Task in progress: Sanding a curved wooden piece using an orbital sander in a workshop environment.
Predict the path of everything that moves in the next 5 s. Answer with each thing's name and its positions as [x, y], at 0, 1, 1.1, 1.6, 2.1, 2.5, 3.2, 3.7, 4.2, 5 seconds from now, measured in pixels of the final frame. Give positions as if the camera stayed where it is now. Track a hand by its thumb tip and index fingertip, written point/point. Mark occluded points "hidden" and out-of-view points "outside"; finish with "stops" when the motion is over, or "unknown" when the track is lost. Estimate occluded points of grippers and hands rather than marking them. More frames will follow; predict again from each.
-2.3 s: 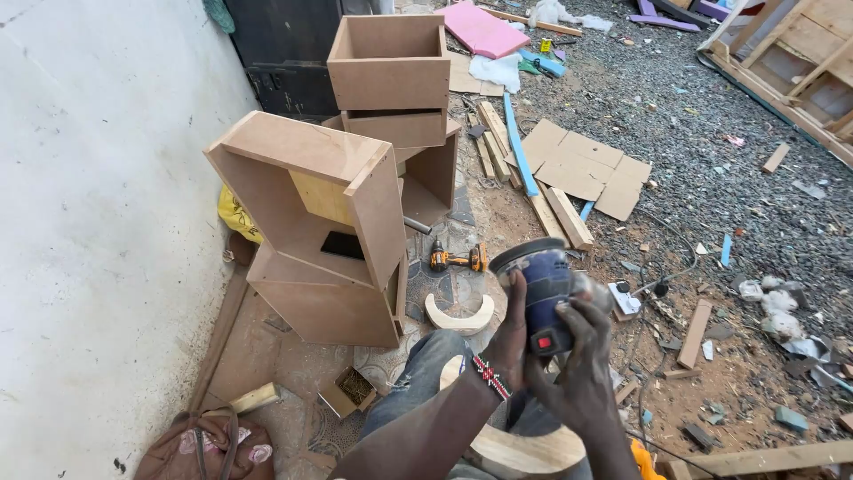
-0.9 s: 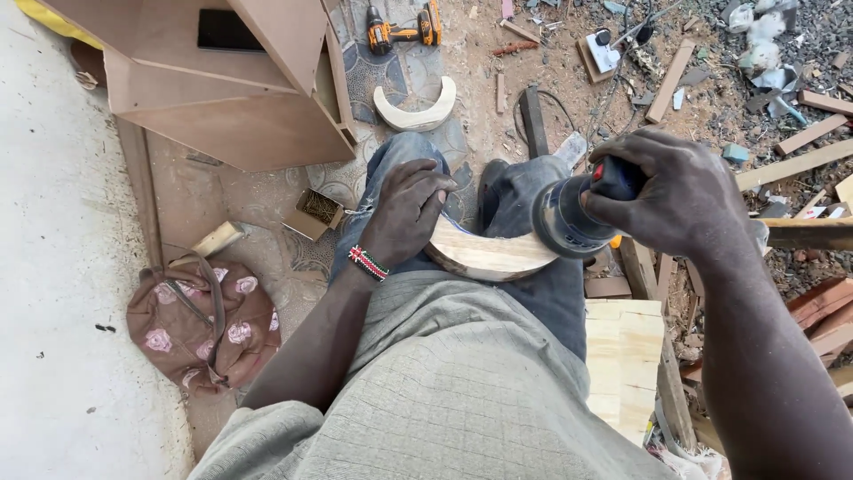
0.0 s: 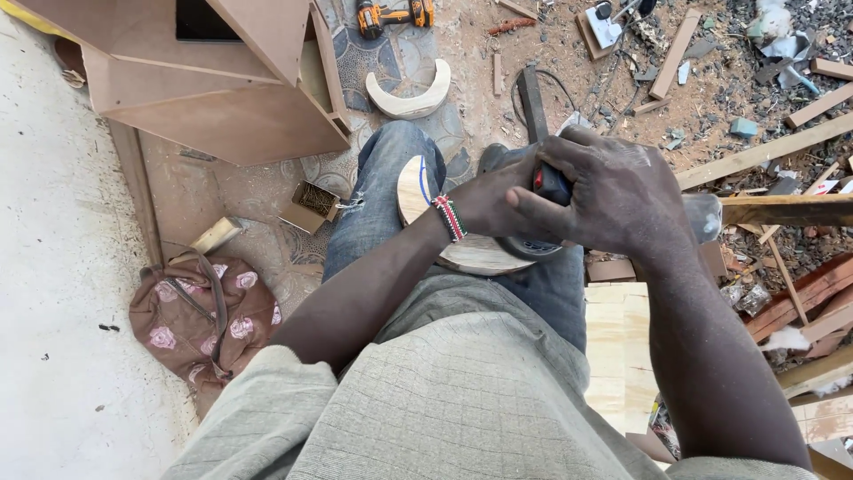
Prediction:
blue orbital sander: [546, 203] [501, 191] [520, 182] [578, 212] [566, 228] [529, 237] [460, 206] [439, 177] [433, 163] [415, 152]
left hand: [551, 244]/[567, 157] [510, 230]/[510, 191] [533, 219]/[532, 164] [585, 256]/[594, 200] [556, 278]/[563, 216] [524, 283]/[532, 222] [458, 240]/[455, 187] [445, 212]/[434, 132] [431, 205]/[418, 117] [429, 187]/[415, 120]
right hand: [511, 203]/[545, 157] [469, 177]/[493, 147] [490, 161]/[508, 134] [549, 186]/[579, 183] [534, 189]/[564, 204] [495, 208]/[521, 212] [402, 163]/[430, 157] [374, 127]/[401, 124] [367, 112]/[393, 103] [362, 99]/[389, 92]

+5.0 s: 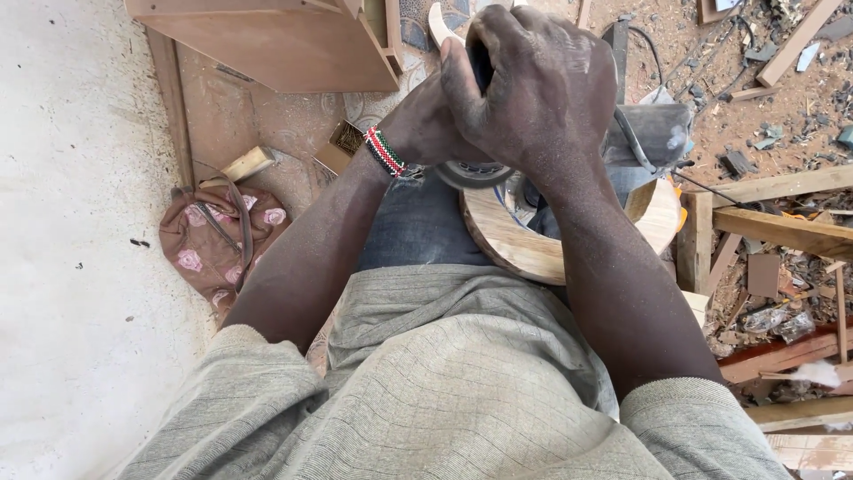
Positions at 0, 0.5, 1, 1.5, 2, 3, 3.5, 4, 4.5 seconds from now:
blue orbital sander: [490, 113] [487, 108] [492, 107] [494, 101] [497, 65] [505, 78] [509, 71] [503, 86] [500, 94]
left hand: [493, 154]/[495, 72] [490, 149]/[491, 68] [495, 139]/[495, 55] [499, 135]/[500, 51] [509, 106]/[506, 28] [521, 120]/[520, 27] [522, 114]/[521, 33] [519, 129]/[509, 46] [520, 128]/[503, 48]
right hand: [450, 39]/[483, 34] [449, 37]/[477, 32] [462, 37]/[485, 38] [463, 30]/[483, 22] [542, 12]/outside [544, 10]/[544, 2] [551, 11]/outside [543, 25]/[532, 14] [534, 27]/[522, 16]

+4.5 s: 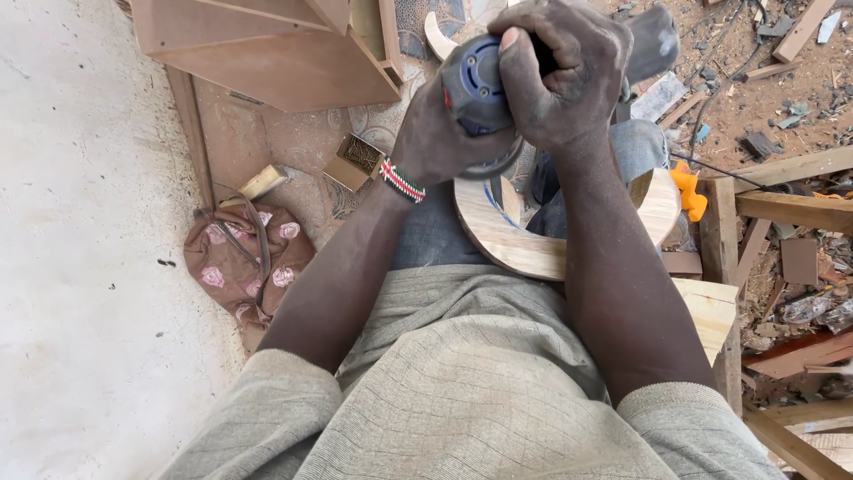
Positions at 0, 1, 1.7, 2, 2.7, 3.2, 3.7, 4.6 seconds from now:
blue orbital sander: [485, 104] [486, 133] [484, 124] [482, 113] [485, 92] [484, 94] [485, 118] [481, 144]
left hand: [512, 135]/[487, 59] [521, 160]/[491, 86] [512, 152]/[484, 79] [512, 142]/[488, 67] [516, 124]/[493, 45] [512, 128]/[489, 54] [513, 151]/[496, 75] [511, 182]/[492, 103]
right hand: [504, 38]/[494, 29] [484, 62]/[495, 71] [488, 49]/[493, 66] [494, 35]/[497, 55] [510, 19]/[501, 29] [508, 23]/[502, 28] [505, 53]/[500, 57] [501, 91]/[496, 86]

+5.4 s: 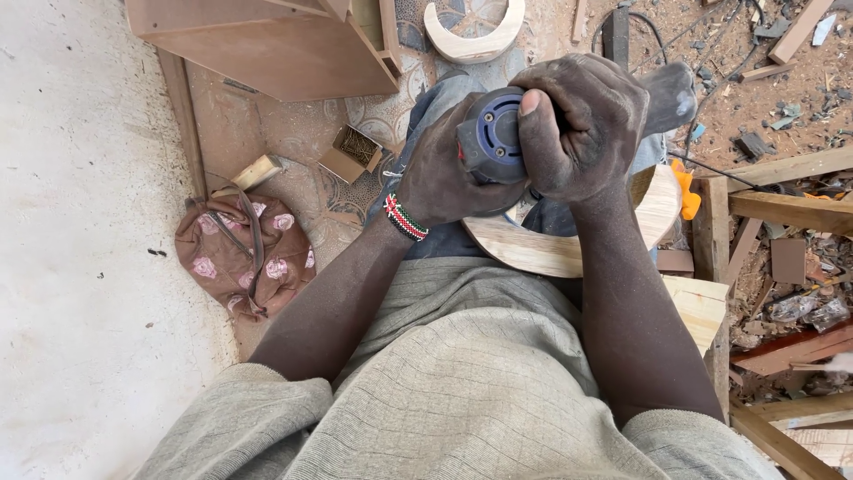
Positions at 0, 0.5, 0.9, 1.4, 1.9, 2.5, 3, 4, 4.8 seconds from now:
blue orbital sander: [498, 149] [508, 155] [515, 160] [532, 166] [528, 168] [535, 167] [497, 158] [464, 94] [724, 74]
left hand: [526, 184]/[510, 111] [535, 189]/[520, 113] [539, 195]/[525, 118] [552, 202]/[544, 127] [557, 205]/[539, 129] [559, 203]/[545, 128] [530, 193]/[510, 118] [491, 133]/[467, 49] [686, 129]/[724, 21]
right hand: [525, 98]/[514, 93] [537, 103]/[524, 99] [543, 111]/[531, 109] [563, 120]/[548, 114] [553, 116]/[544, 110] [561, 125]/[552, 119] [515, 113]/[513, 107] [484, 32]/[478, 27] [695, 51]/outside

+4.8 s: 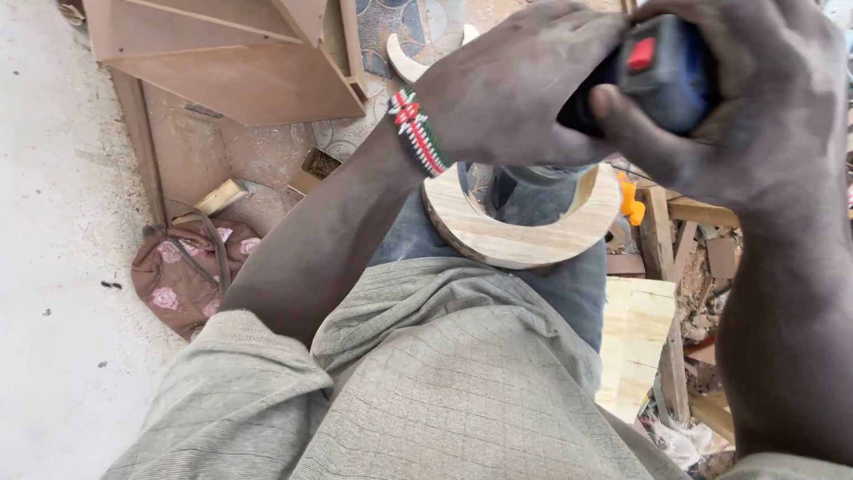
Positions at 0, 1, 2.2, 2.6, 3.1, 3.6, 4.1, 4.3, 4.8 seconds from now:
blue orbital sander: [626, 96] [662, 194] [645, 165] [633, 151] [641, 160] [637, 202] [625, 238] [610, 254] [666, 215]
left hand: [604, 143]/[619, 53] [504, 212]/[478, 207] [490, 195]/[484, 203] [489, 194]/[482, 204] [483, 193]/[474, 205] [490, 188]/[473, 206] [489, 185]/[475, 203] [487, 185]/[474, 204] [492, 196]/[476, 207]
right hand: [600, 79]/[654, 9] [667, 170]/[690, 146] [661, 133]/[671, 118] [640, 133]/[656, 78] [650, 142]/[664, 106] [655, 188]/[678, 166] [644, 231]/[677, 204] [624, 254]/[656, 231] [690, 201]/[712, 195]

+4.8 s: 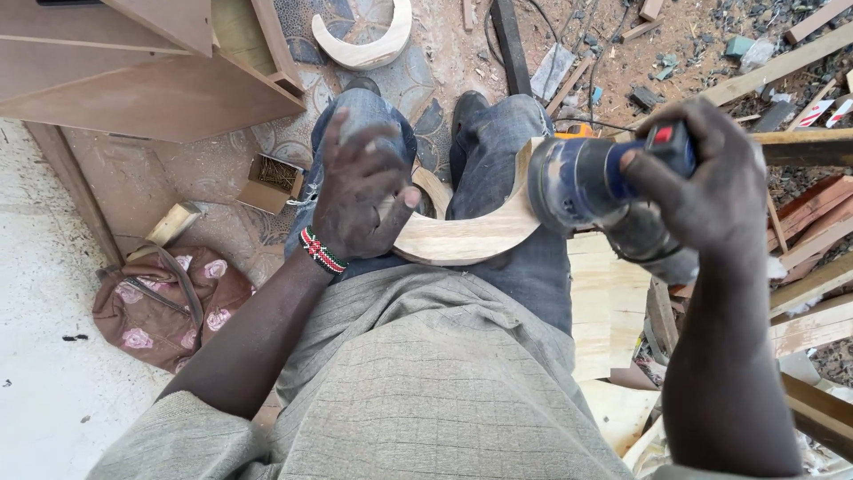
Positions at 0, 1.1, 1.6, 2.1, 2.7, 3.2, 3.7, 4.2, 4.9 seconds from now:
blue orbital sander: [606, 176] [631, 181] [588, 235] [546, 261] [637, 194] [650, 105] [622, 63] [603, 61] [612, 78]
crescent-shaped wooden piece: [467, 240] [475, 225] [479, 224] [468, 221] [488, 229] [501, 225] [505, 222] [496, 219] [486, 217]
left hand: [416, 189]/[408, 200] [375, 120]/[396, 160] [386, 130]/[405, 162] [394, 124]/[419, 158] [401, 126]/[420, 159] [405, 127]/[425, 158] [398, 129]/[422, 154] [385, 123]/[414, 148] [408, 77]/[429, 114]
right hand: [628, 159]/[650, 147] [663, 172]/[673, 155] [611, 242]/[639, 223] [560, 278]/[597, 261] [673, 183]/[684, 176] [688, 61]/[685, 59] [637, 15]/[619, 13] [611, 13]/[594, 13] [616, 43]/[585, 43]

